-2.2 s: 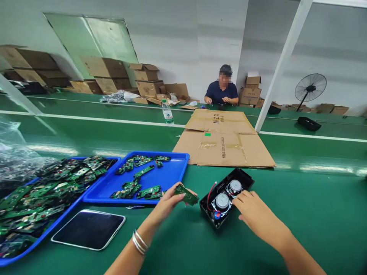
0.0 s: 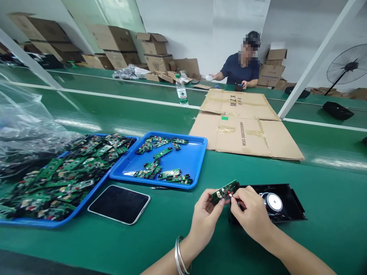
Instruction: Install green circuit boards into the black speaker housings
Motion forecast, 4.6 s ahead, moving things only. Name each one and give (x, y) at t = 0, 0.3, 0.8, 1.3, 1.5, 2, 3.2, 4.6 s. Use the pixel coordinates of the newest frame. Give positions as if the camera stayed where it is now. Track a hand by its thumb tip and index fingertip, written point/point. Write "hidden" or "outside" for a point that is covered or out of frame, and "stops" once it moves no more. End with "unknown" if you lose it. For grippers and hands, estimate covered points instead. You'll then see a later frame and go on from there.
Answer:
green circuit board: (225, 192) (226, 194) (227, 196) (230, 195) (235, 211) (261, 218) (232, 203) (253, 202)
left hand: (226, 200)/(223, 197) (226, 203)/(226, 198) (225, 204)/(227, 200) (226, 209)/(227, 197) (235, 208)/(232, 198) (262, 221)/(255, 204) (241, 210)/(234, 197) (259, 209)/(256, 199)
right hand: (236, 197)/(237, 208) (237, 196)/(239, 208) (236, 197)/(236, 210) (239, 198)/(237, 209) (244, 203)/(240, 207) (271, 204)/(267, 206) (270, 227)/(270, 233) (259, 205)/(259, 210)

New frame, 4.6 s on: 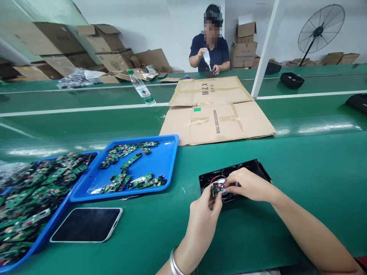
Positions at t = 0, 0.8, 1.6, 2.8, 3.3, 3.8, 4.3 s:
green circuit board: (218, 189) (217, 189) (217, 186) (215, 179) (215, 179) (217, 182) (218, 184)
left hand: (223, 194)/(222, 185) (221, 193)/(223, 185) (219, 190)/(217, 179) (219, 182)/(214, 176) (219, 183)/(215, 176) (219, 186)/(220, 178) (220, 187)/(222, 178)
right hand: (226, 189)/(227, 194) (226, 188)/(223, 187) (238, 176)/(237, 177) (225, 179)/(228, 184) (227, 179)/(228, 186) (226, 181)/(232, 188) (227, 186)/(224, 180)

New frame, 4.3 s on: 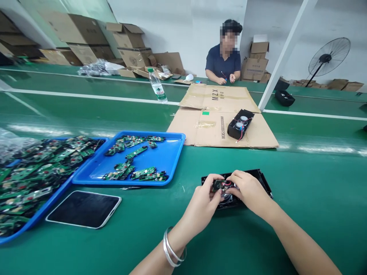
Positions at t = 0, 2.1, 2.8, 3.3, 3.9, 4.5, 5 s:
black speaker housing: (241, 124) (251, 201) stops
green circuit board: hidden hidden hidden (182, 170) (221, 190) (205, 191) (212, 202)
left hand: (223, 189)/(226, 182) (219, 226)/(224, 186) (139, 150)/(135, 148) (173, 178)/(175, 166) (208, 209)/(218, 198) (207, 196)/(209, 185) (221, 220)/(222, 194)
right hand: (228, 190)/(226, 185) (221, 213)/(215, 195) (231, 198)/(226, 195) (225, 192)/(222, 189) (228, 192)/(228, 193) (227, 195)/(230, 192) (225, 202)/(219, 205)

